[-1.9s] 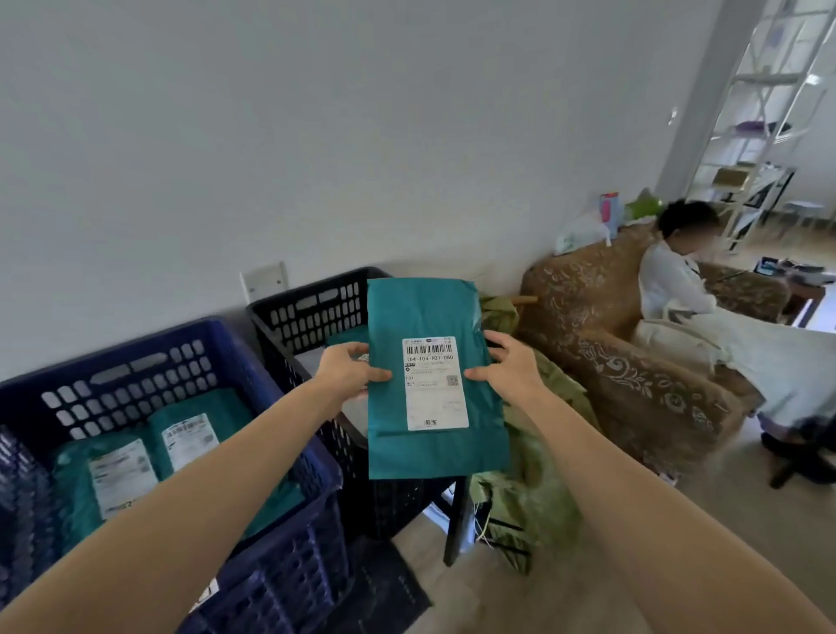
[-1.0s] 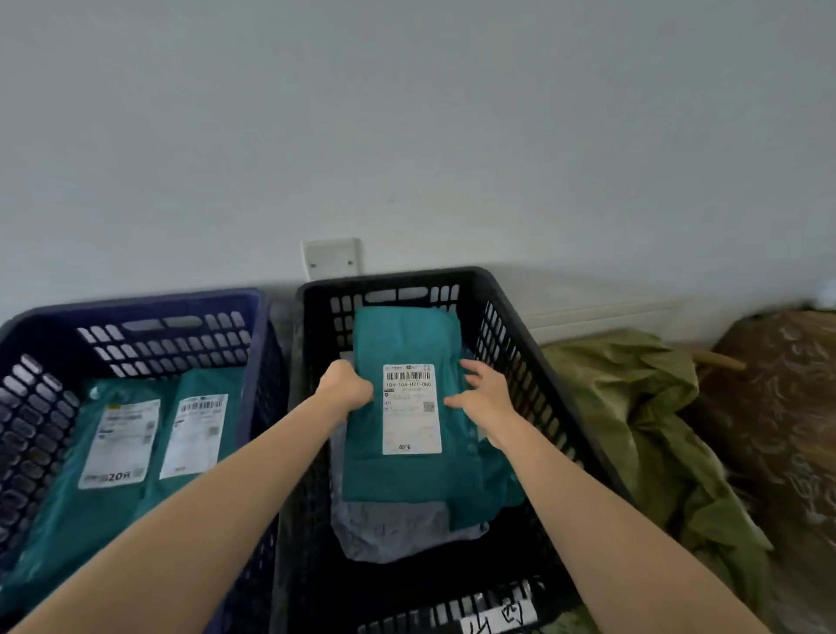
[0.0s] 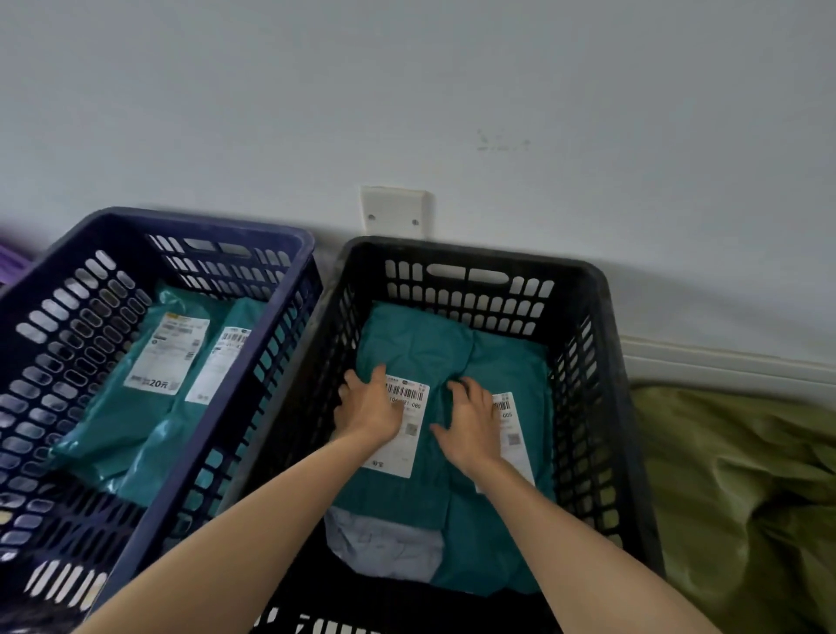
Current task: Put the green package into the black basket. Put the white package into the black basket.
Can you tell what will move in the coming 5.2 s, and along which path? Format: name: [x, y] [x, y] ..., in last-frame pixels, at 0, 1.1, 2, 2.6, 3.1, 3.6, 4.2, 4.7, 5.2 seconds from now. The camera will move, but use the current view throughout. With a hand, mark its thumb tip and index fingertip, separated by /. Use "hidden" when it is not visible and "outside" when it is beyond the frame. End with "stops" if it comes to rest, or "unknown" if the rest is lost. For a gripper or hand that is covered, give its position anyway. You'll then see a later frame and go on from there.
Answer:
green mailer package: [402, 416] [388, 431] [388, 431] hidden hidden hidden hidden hidden hidden
left hand: [398, 395]/[378, 359] [372, 348]/[385, 310] outside outside outside outside outside outside outside
right hand: [430, 418]/[451, 375] [426, 353]/[436, 331] outside outside outside outside outside outside outside

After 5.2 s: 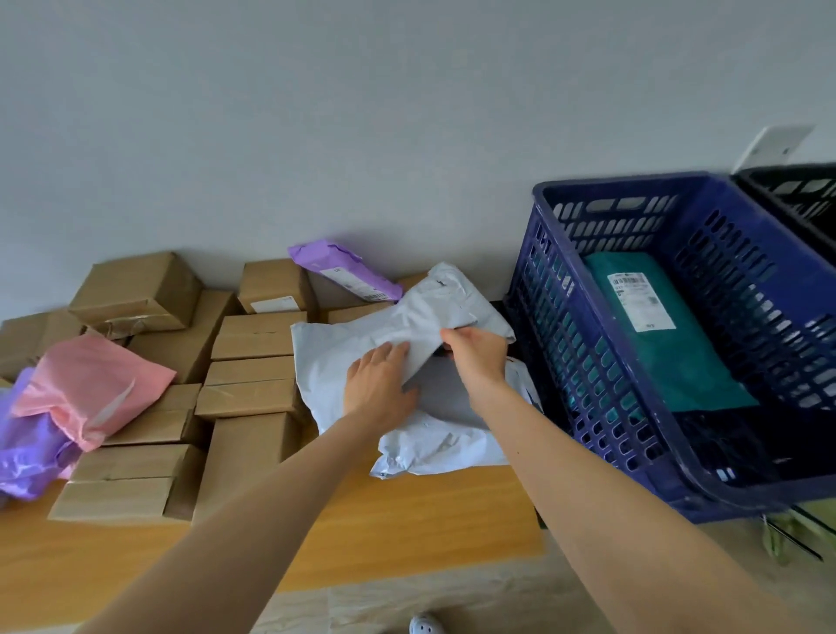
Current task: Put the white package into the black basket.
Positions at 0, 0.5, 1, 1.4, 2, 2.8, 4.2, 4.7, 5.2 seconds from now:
large white mailer package: [392, 340] [398, 308] [340, 297] [261, 277] [129, 329] [79, 383] outside outside outside
left hand: [415, 376]/[405, 337] [360, 296]/[374, 291] [286, 270]/[293, 281] [172, 254]/[170, 257] outside outside outside outside outside
right hand: [443, 335]/[447, 350] [463, 271]/[449, 289] [419, 294]/[417, 285] [328, 305]/[375, 279] [182, 369]/[225, 304] [132, 412]/[203, 322] outside outside outside

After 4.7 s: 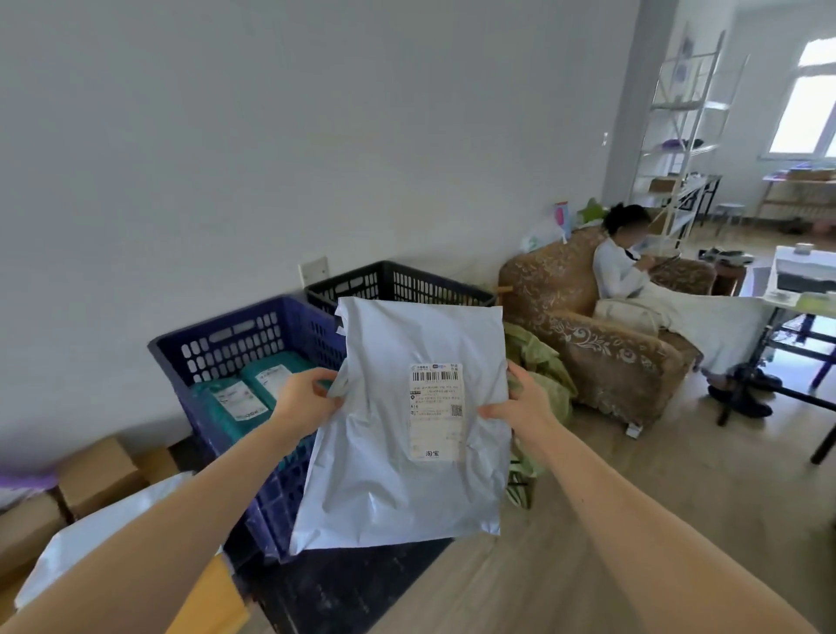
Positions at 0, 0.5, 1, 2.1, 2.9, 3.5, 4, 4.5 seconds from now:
large white mailer package: [411, 421] [432, 351] [433, 308] [398, 325] [396, 337] [398, 350] [397, 344] [408, 321]
left hand: [343, 398]/[347, 381] [380, 334]/[381, 325] [389, 300]/[389, 295] [362, 321]/[363, 315] [381, 311]/[363, 307] [382, 326]/[366, 321] [380, 325]/[367, 319] [383, 313]/[368, 294]
right hand: [474, 415]/[494, 363] [478, 328]/[491, 301] [463, 280]/[464, 260] [415, 299]/[402, 291] [386, 306]/[380, 295] [385, 323]/[379, 313] [385, 318]/[381, 311] [395, 294]/[388, 296]

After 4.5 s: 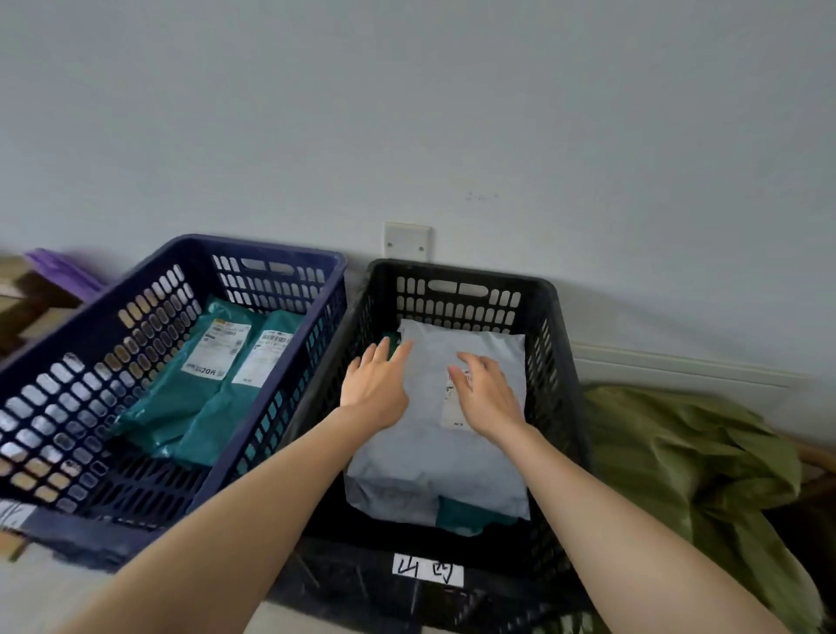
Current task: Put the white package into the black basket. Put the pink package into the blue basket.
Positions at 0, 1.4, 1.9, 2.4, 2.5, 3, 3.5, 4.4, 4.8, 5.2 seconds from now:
left hand: [392, 379]/[405, 331] outside outside outside outside outside outside outside outside outside
right hand: [452, 362]/[460, 351] outside outside outside outside outside outside outside outside outside

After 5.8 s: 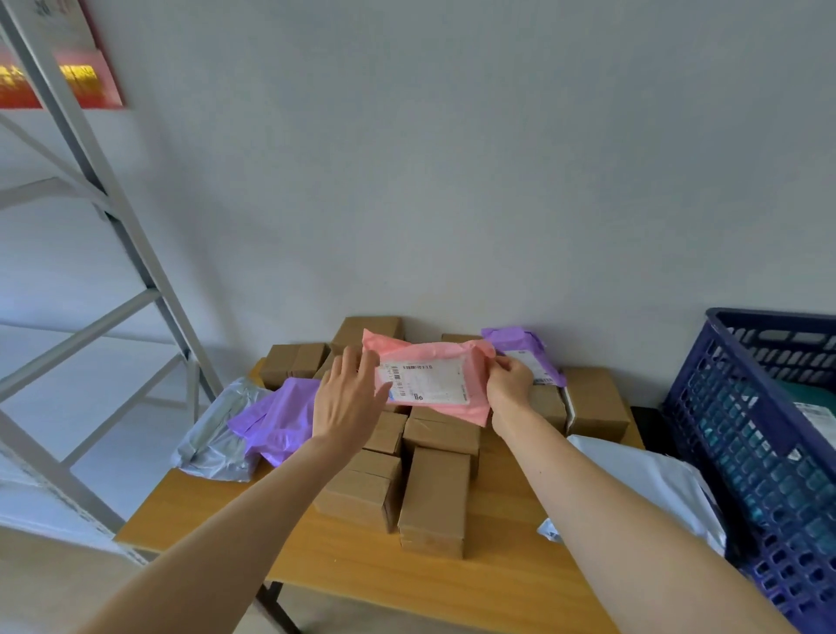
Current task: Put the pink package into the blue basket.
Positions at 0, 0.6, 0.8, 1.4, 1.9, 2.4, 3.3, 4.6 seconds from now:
pink mailer package: [428, 379] [407, 312] [394, 312] [389, 319] [399, 320] [504, 365] outside outside
left hand: [386, 382]/[373, 361] [399, 334]/[390, 338] [389, 330]/[377, 328] [374, 326]/[359, 321] [384, 325]/[369, 317] [482, 363]/[472, 351] outside outside
right hand: [491, 359]/[480, 360] [457, 347]/[454, 336] [447, 348]/[439, 340] [426, 321]/[434, 299] [419, 335]/[433, 299] [527, 392]/[551, 354] outside outside

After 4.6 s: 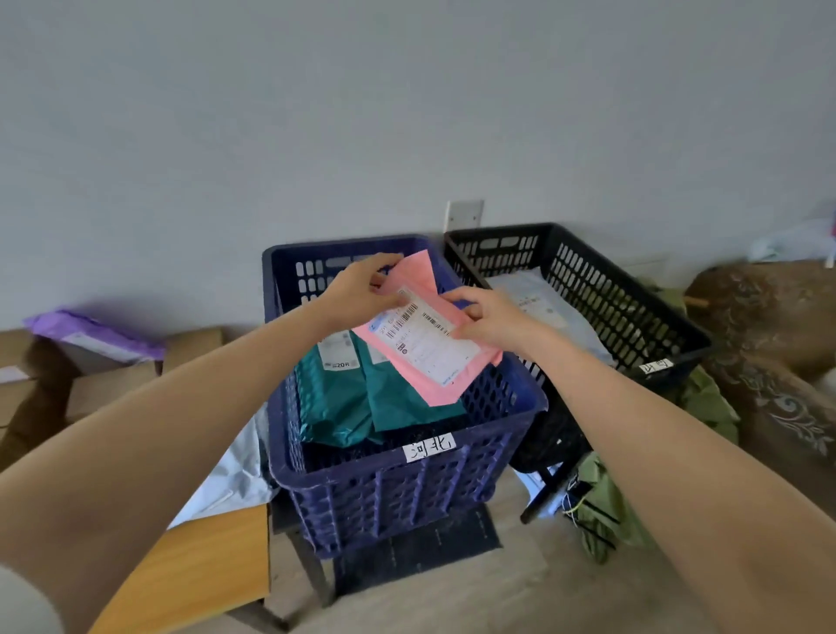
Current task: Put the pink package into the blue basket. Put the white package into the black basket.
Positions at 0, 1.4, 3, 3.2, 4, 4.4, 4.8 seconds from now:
pink mailer package: [425, 333] [429, 450] [425, 450] [426, 444] [412, 491] stops
left hand: [409, 299]/[405, 256] [378, 440]/[388, 436] [365, 466]/[408, 472] [365, 460]/[407, 454] [309, 391]/[303, 353] [114, 504]/[105, 456] outside
right hand: [456, 335]/[439, 301] [435, 437]/[409, 436] [446, 474]/[439, 454] [455, 453]/[427, 439] [339, 381]/[324, 353] [160, 468]/[148, 430] [123, 515]/[128, 481]

